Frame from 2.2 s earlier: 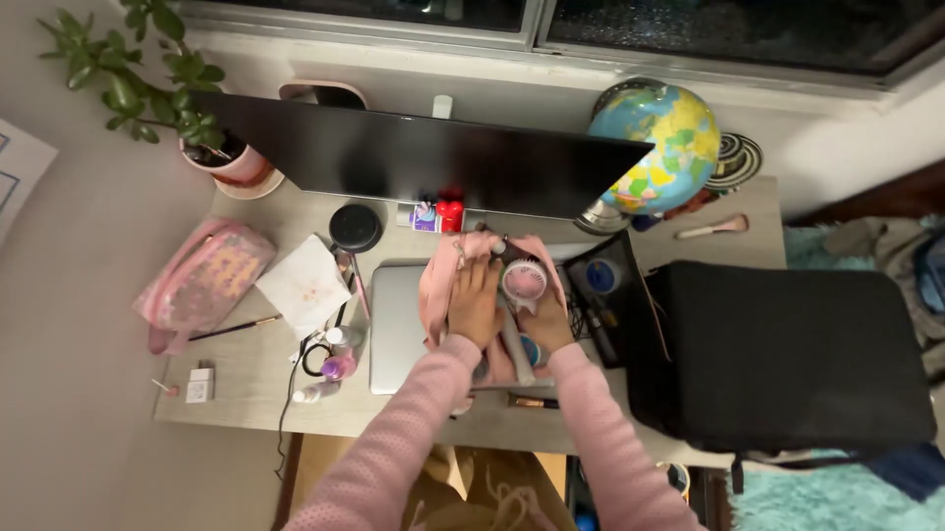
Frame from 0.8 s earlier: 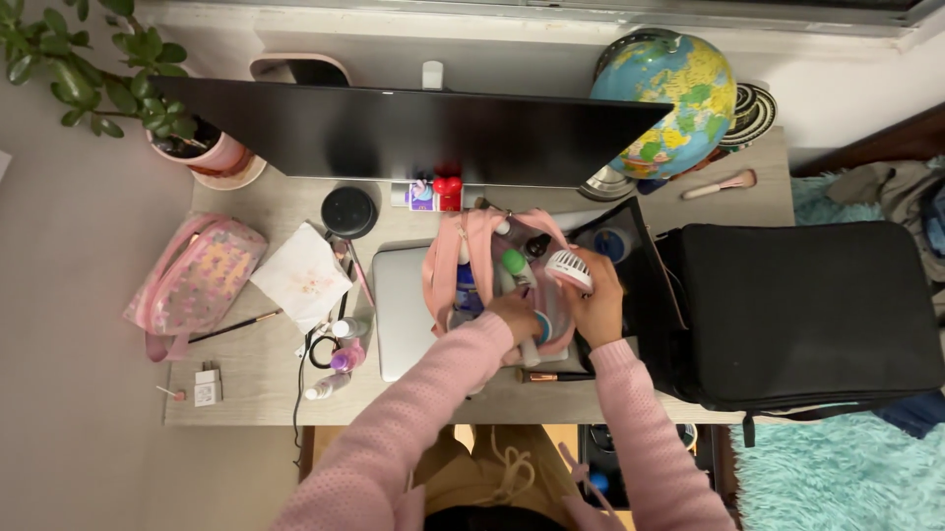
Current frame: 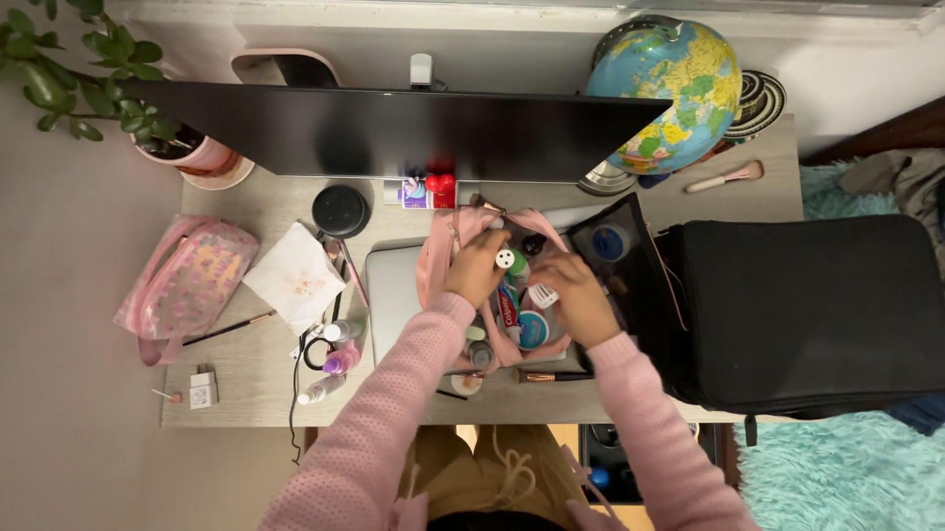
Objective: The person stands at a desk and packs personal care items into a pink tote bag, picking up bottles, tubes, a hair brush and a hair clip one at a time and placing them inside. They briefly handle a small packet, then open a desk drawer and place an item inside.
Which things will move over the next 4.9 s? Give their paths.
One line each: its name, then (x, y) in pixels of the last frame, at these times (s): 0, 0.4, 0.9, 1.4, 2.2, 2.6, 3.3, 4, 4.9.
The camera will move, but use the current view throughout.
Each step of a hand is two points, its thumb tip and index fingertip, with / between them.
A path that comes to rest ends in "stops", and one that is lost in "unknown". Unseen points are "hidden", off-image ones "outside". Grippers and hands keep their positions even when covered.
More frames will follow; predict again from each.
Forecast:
pink handheld fan: (543, 294) (537, 280) (529, 265) stops
long white toothbrush case: (503, 261) (492, 227) (497, 235) (500, 236) (503, 235) (500, 235) (502, 246) (504, 256) (504, 256)
white dental floss box: hidden hidden hidden hidden hidden hidden (489, 277) (272, 370) (267, 368)
left hand: (505, 266)/(510, 237) (495, 246)/(484, 204) (500, 245)/(483, 200) (504, 242)/(493, 205) (505, 244)/(497, 214) (505, 243)/(494, 215) (460, 267)/(456, 254) (265, 377)/(266, 387) (476, 301)/(467, 298)
right hand: (553, 291)/(526, 280) (523, 257)/(517, 261) (514, 322)/(506, 312) (495, 329)/(500, 295) (508, 323)/(501, 274) (519, 328)/(513, 299) (483, 302)/(473, 250) (347, 341)/(340, 312) (602, 302)/(611, 286)

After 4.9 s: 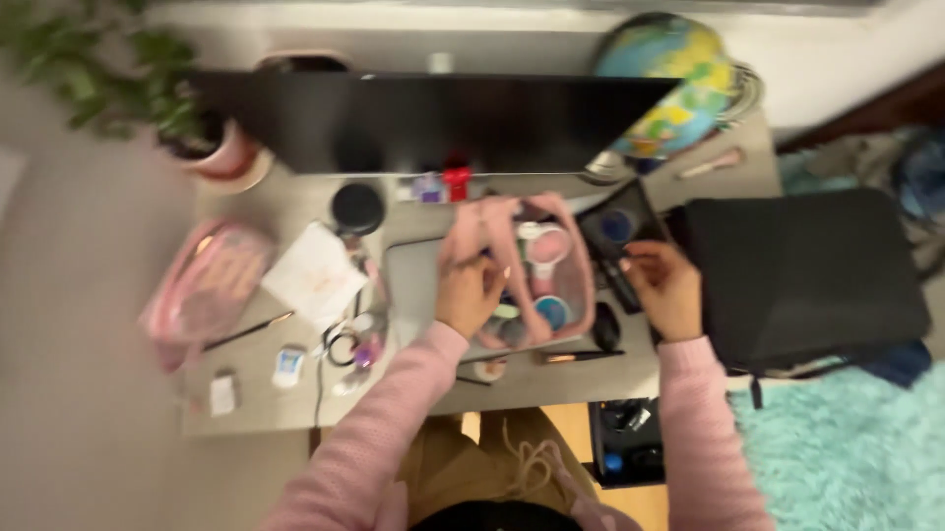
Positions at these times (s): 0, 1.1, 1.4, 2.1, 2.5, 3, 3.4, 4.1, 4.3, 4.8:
pink handheld fan: (546, 252) (546, 252) (546, 252) (546, 252) (546, 252) (546, 252) (536, 252) (540, 243) (630, 213) (770, 262)
black mesh pouch: (623, 243) (624, 243) (623, 244) (604, 240) (620, 226) (623, 249) stops
small white jar with blue lid: (614, 227) (614, 227) (614, 227) (634, 242) (648, 253) (553, 302) (546, 310) stops
left hand: (505, 274)/(495, 274) (567, 267)/(555, 270) (636, 256)/(620, 263) (604, 260)/(596, 266) (625, 238)/(619, 240) (537, 304)/(533, 298) (529, 311)/(523, 299) (497, 255)/(493, 215) (521, 266)/(513, 215) (532, 293)/(536, 284)
right hand: (625, 265)/(632, 250) (659, 251)/(660, 245) (651, 255)/(651, 249) (591, 252)/(600, 252) (645, 264)/(654, 249) (547, 298)/(538, 287) (545, 300)/(545, 296) (528, 267)/(550, 232) (604, 233)/(630, 197) (745, 275)/(809, 260)

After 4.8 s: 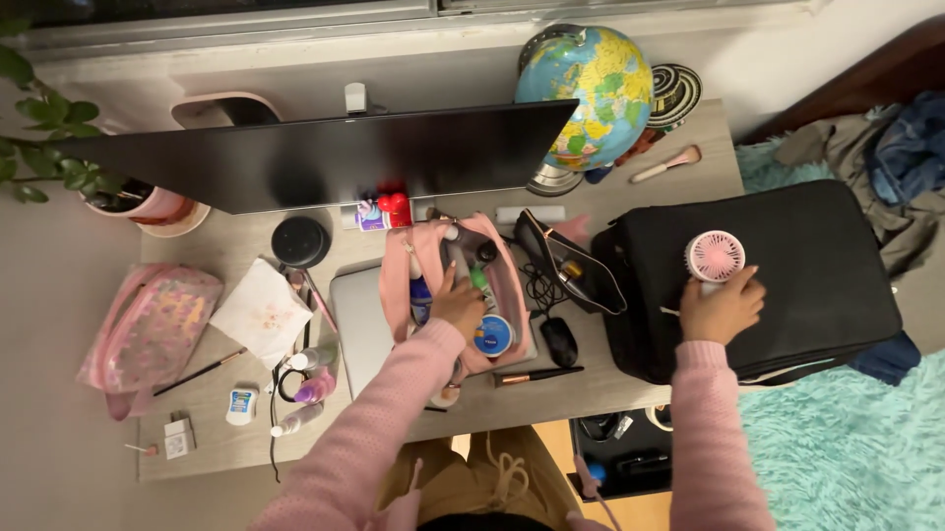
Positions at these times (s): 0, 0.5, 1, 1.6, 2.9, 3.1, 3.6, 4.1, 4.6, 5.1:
long white toothbrush case: (459, 265) (412, 276) (334, 328) (356, 333) (198, 404) (206, 403) (207, 381) (210, 408) stops
left hand: (476, 316)/(480, 307) (368, 222)/(360, 205) (323, 294)/(330, 297) (348, 308)/(361, 303) (219, 416)/(197, 413) (224, 409)/(192, 406) (222, 400)/(186, 387) (216, 311)/(188, 292) (456, 304)/(443, 271) (446, 306)/(433, 261)
right hand: (691, 285)/(753, 267) (487, 267)/(486, 244) (404, 275)/(402, 269) (453, 280)/(469, 283) (248, 387)/(244, 367) (260, 387)/(251, 367) (271, 390)/(261, 370) (324, 323)/(313, 303) (496, 303)/(487, 286) (464, 316)/(476, 306)

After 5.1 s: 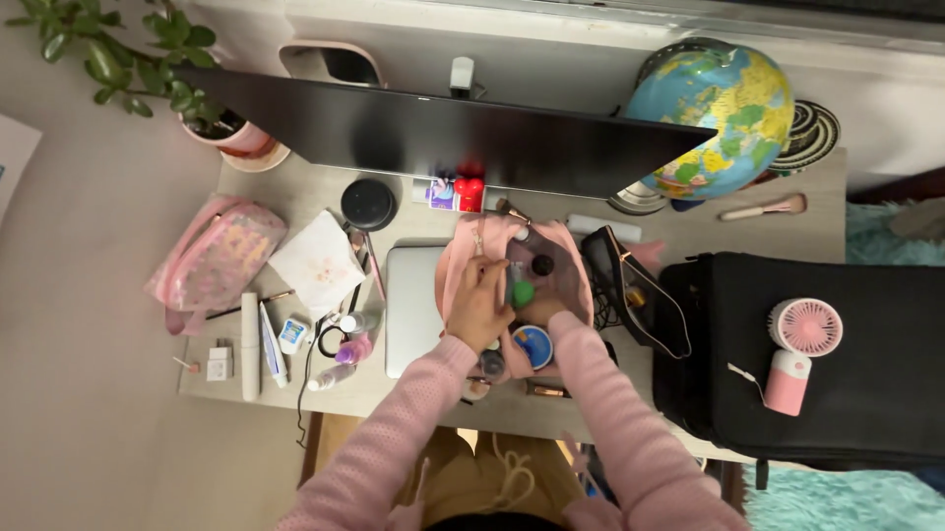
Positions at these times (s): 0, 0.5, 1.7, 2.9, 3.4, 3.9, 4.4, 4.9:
small white jar with blue lid: (532, 347) (532, 347) (532, 347) (532, 347) (532, 347) (532, 347) (532, 347) (558, 345)
dark blue jar: hidden (480, 294) hidden (498, 300) (489, 292) (558, 298) (559, 297) (546, 299)
bottle with green cap: (521, 294) (537, 286) (638, 356) (648, 367) stops
small white tube: hidden (520, 275) (625, 342) (627, 350) stops
left hand: (508, 311)/(505, 263) (489, 285)/(481, 257) (498, 303)/(487, 273) (495, 335)/(500, 263) (495, 329)/(496, 256) (556, 326)/(569, 273) (556, 283)/(555, 274) (548, 333)/(557, 330)
right hand: (514, 320)/(528, 312) (515, 302)/(525, 295) (627, 359)/(647, 350) (534, 241)/(534, 248) (536, 250)/(539, 262) (581, 254)/(587, 240) (583, 249)/(580, 243) (563, 286)/(574, 261)

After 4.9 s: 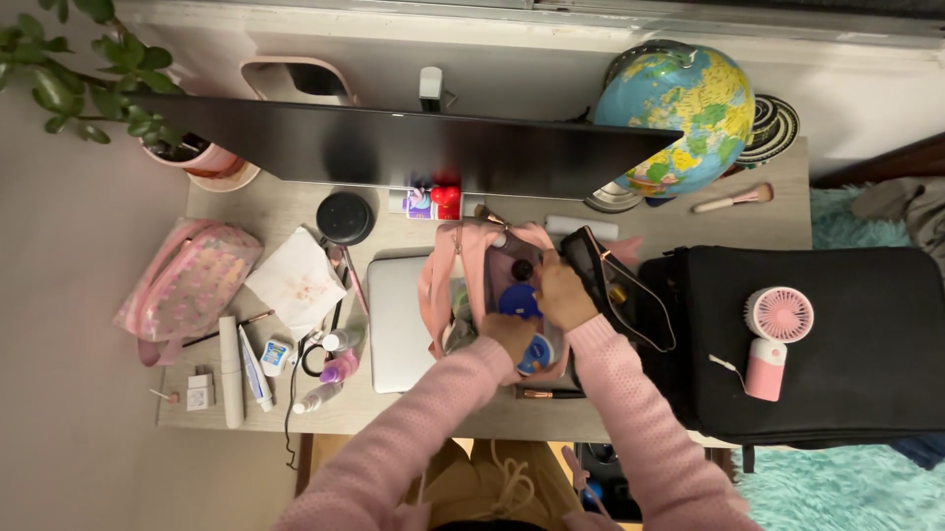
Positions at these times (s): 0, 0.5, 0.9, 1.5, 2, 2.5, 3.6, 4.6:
small bottle with black cap: (521, 270) (522, 267) (534, 270) (536, 264) (584, 274) (608, 279) (507, 251) hidden
clear bottle with white cap: (498, 240) (498, 240) (498, 240) (498, 240) hidden hidden (419, 258) (492, 325)
black makeup pencil: hidden hidden hidden (588, 262) (685, 271) (713, 280) hidden (600, 333)
left hand: (524, 341)/(533, 337) (499, 309)/(504, 295) (511, 333)/(501, 317) (517, 307)/(511, 302) (514, 244)/(511, 244) (516, 238)/(519, 235) (423, 238)/(423, 225) (480, 266)/(519, 272)
right hand: (536, 294)/(546, 268) (525, 276)/(528, 258) (535, 277)/(543, 264) (552, 263)/(588, 270) (631, 262)/(673, 278) (645, 269)/(690, 288) (504, 251)/(512, 239) (590, 324)/(581, 317)

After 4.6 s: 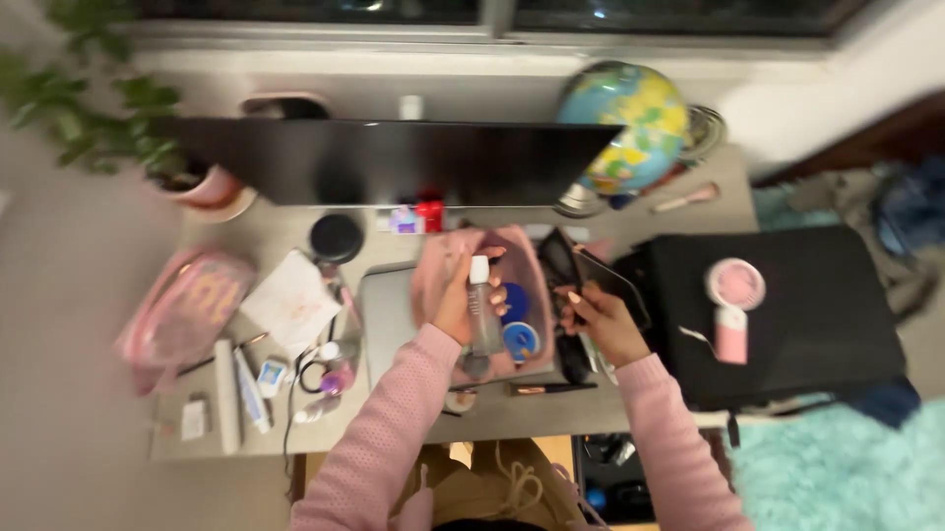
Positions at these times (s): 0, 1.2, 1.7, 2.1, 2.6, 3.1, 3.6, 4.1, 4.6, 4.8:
clear bottle with white cap: (481, 302) (633, 410) (632, 401) stops
black makeup pencil: (579, 302) hidden (641, 433) (597, 420) (533, 322) hidden hidden hidden hidden hidden
left hand: (467, 249)/(501, 252) (607, 378)/(614, 380) (600, 380)/(607, 382) (606, 399)/(610, 384) (515, 320)/(517, 314) (415, 309)/(403, 294) (435, 294)/(418, 250) (431, 260)/(418, 242) (421, 262)/(412, 268) (417, 264)/(413, 253)
right hand: (569, 298)/(561, 294) (620, 409)/(645, 420) (619, 420)/(651, 421) (590, 418)/(592, 404) (537, 331)/(535, 317) (481, 277)/(475, 269) (478, 271)/(476, 265) (424, 247)/(417, 238) (429, 235)/(426, 233) (422, 251)/(416, 237)

